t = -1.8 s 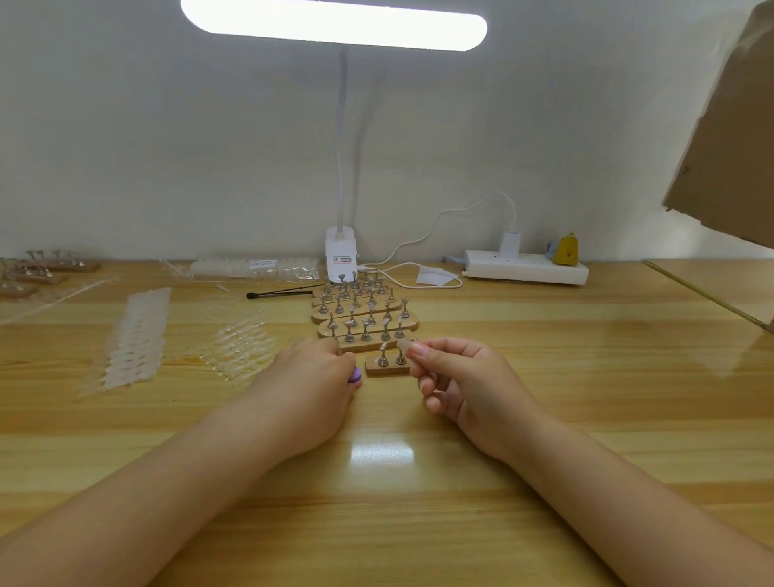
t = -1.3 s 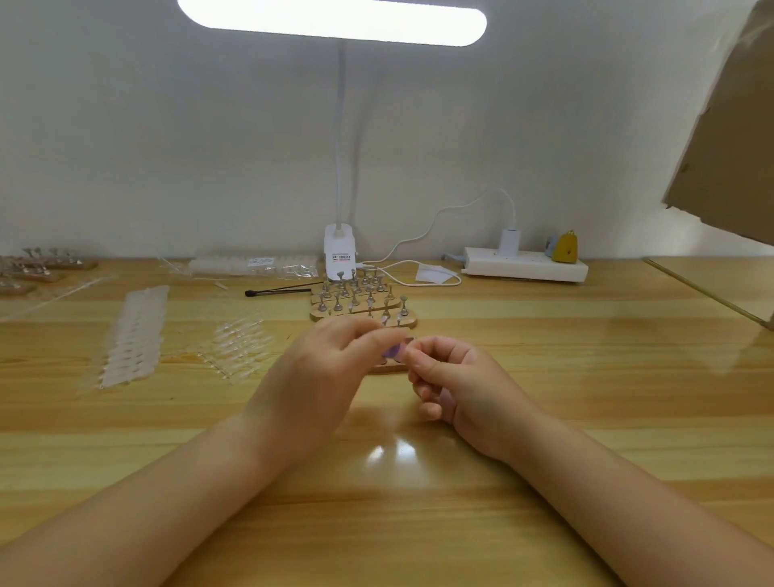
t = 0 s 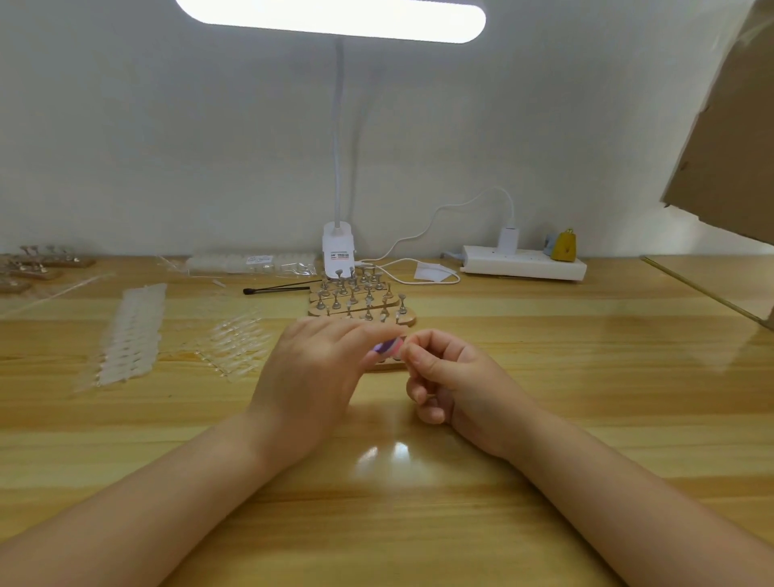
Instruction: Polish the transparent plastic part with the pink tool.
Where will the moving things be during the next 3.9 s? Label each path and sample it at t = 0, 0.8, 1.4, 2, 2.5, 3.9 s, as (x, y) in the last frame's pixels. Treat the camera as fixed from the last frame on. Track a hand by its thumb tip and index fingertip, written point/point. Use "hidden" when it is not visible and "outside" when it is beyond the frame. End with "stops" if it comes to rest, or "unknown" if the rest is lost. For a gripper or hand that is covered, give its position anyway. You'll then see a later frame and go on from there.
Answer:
pink and purple nail buffer: (388, 346) (395, 345) (410, 359) (407, 358) (388, 343) (389, 341)
left hand: (382, 353)/(395, 331) (391, 353)/(403, 322) (400, 355)/(418, 338) (409, 349)/(409, 329) (390, 347)/(393, 324) (388, 352)/(401, 314)

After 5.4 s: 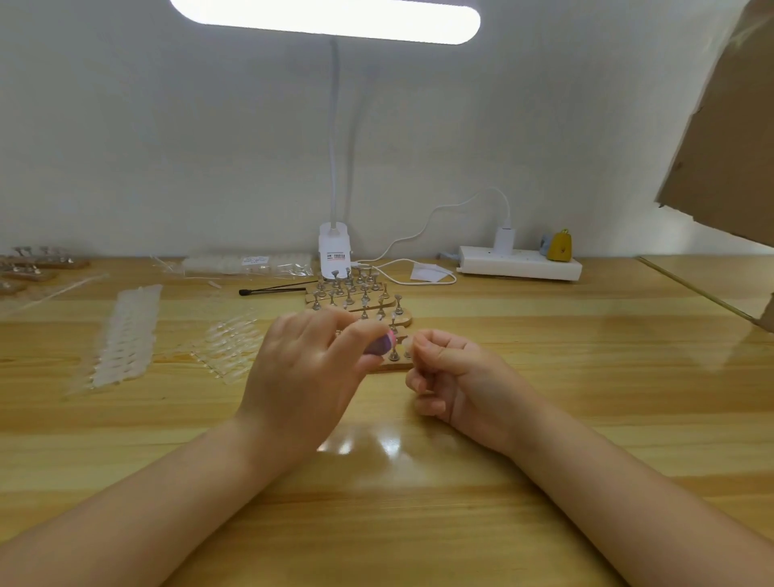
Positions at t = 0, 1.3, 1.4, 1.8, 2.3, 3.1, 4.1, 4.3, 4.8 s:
pink and purple nail buffer: (381, 344) (386, 339) (388, 339) (394, 364) (379, 336) (384, 338) (389, 358) (398, 356) (387, 348)
left hand: (387, 350)/(387, 325) (387, 350)/(391, 325) (393, 352)/(398, 320) (400, 368)/(408, 345) (383, 342)/(381, 322) (387, 346)/(387, 324) (396, 365)/(391, 342) (397, 360)/(398, 329) (371, 357)/(386, 335)

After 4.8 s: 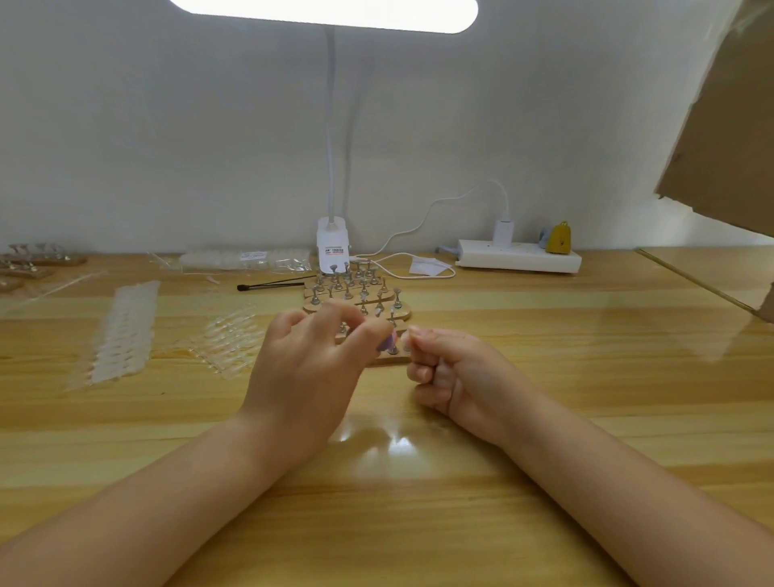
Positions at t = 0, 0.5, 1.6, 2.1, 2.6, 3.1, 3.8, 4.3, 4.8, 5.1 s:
pink and purple nail buffer: (386, 341) (340, 334) hidden hidden hidden (341, 358) stops
transparent nail tip: (405, 340) (407, 336) (364, 358) (376, 358) (388, 362) (383, 343) (386, 346) (388, 347) (383, 341) (380, 337)
narrow wooden holder board: (395, 358) (395, 358) (395, 358) (388, 373) (396, 367) stops
metal nail tip stand: hidden (375, 349) (375, 349) (397, 355) (411, 338) (392, 346) (392, 349) (394, 352) (376, 360) (377, 363)
metal nail tip stand: (393, 347) (393, 347) (393, 347) (411, 348) hidden hidden hidden hidden hidden hidden
left hand: (369, 350)/(385, 328) (341, 335)/(330, 323) (371, 358)/(368, 347) (379, 358)/(376, 346) (396, 364)/(388, 351) (398, 356)/(390, 336) (398, 355)/(392, 335) (404, 362)/(394, 345) (396, 368)/(393, 345) (398, 371)/(392, 353)
right hand: (404, 336)/(402, 347) (405, 329)/(402, 345) (401, 353)/(403, 361) (388, 357)/(392, 360) (406, 347)/(409, 351) (391, 356)/(383, 352) (391, 357)/(385, 354) (390, 361)/(383, 358) (383, 358)/(378, 358) (384, 362)/(379, 361)

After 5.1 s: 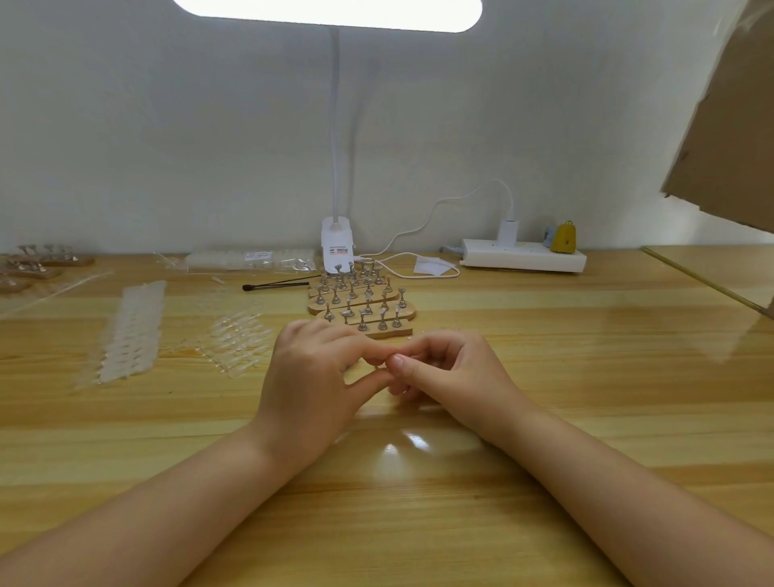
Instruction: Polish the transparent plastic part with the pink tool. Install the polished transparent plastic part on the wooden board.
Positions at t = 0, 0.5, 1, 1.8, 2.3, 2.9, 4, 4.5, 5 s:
narrow wooden holder board: (403, 366) (403, 366) (403, 366) (425, 356) (414, 353) (394, 358) stops
metal nail tip stand: (382, 362) (382, 337) (386, 344) (391, 353) (378, 348) hidden hidden (377, 348) (377, 348)
clear plastic sprue of nail tips: (236, 340) (236, 340) (236, 340) (261, 335) (353, 310) (383, 317) (381, 330) (371, 332) (393, 400)
left hand: (404, 370)/(397, 352) (398, 338)/(387, 320) (403, 341)/(392, 322) (265, 333)/(247, 319) (386, 336)/(350, 244) (388, 342)/(378, 322) (377, 354)/(377, 351) (363, 345)/(362, 349) (358, 337)/(339, 334)
right hand: (389, 361)/(384, 360) (414, 322)/(401, 337) (413, 318)/(406, 355) (430, 353)/(459, 294) (437, 328)/(441, 302) (391, 338)/(392, 344) (391, 354)/(393, 365) (429, 332)/(435, 345) (406, 337)/(405, 340)

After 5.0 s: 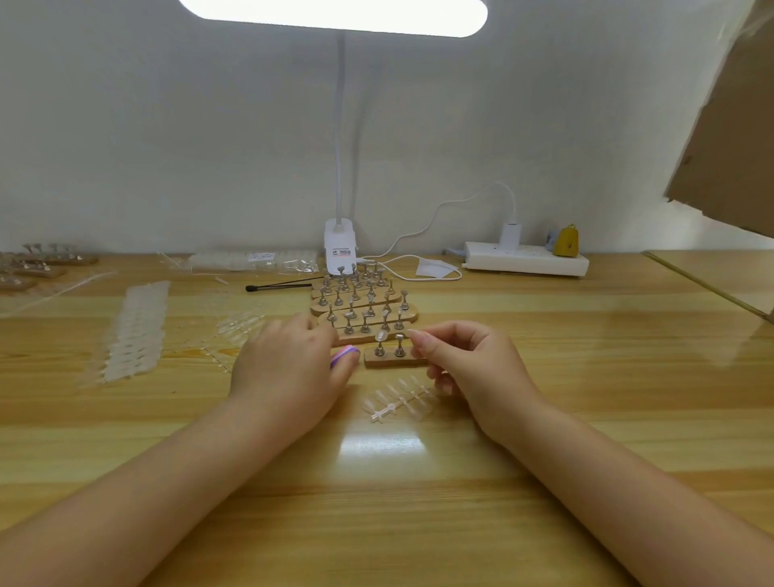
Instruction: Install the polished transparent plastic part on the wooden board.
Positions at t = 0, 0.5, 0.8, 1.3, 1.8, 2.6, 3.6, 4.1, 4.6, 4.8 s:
pink and purple nail buffer: (343, 356) (385, 324) (385, 329) (385, 334) (396, 341) (393, 328) (407, 340) (390, 326) (344, 356) (345, 356)
left hand: (361, 339)/(342, 336) (388, 333)/(387, 312) (395, 347)/(399, 309) (380, 339)/(396, 312) (398, 351)/(403, 320) (392, 338)/(396, 308) (403, 348)/(409, 315) (400, 338)/(397, 312) (364, 343)/(350, 321) (409, 352)/(418, 327)
right hand: (409, 339)/(408, 343) (405, 346)/(400, 346) (402, 349)/(394, 352) (409, 345)/(404, 346) (408, 345)/(403, 348) (410, 341)/(413, 345) (408, 343)/(411, 345) (414, 340)/(414, 342) (413, 336)/(406, 345) (402, 345)/(396, 360)

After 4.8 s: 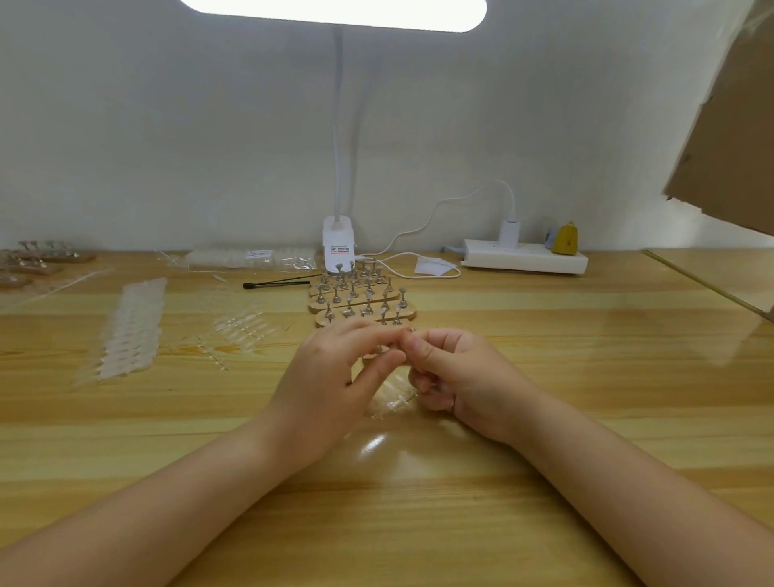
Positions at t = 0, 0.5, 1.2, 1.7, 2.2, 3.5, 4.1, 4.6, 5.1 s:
transparent nail tip: (403, 340) (367, 345) (378, 341) (387, 337) (387, 343) (410, 341) stops
left hand: (406, 350)/(415, 325) (375, 346)/(367, 333) (390, 364)/(379, 353) (392, 345)/(387, 327) (402, 352)/(393, 332) (387, 331)/(380, 326) (430, 411)/(403, 376) (404, 397)/(386, 408) (383, 368)/(384, 374)
right hand: (400, 342)/(393, 357) (444, 295)/(436, 326) (405, 344)/(406, 348) (400, 348)/(401, 347) (387, 357)/(386, 348) (401, 345)/(405, 356) (422, 335)/(432, 367) (410, 373)/(456, 398) (406, 378)/(452, 397)

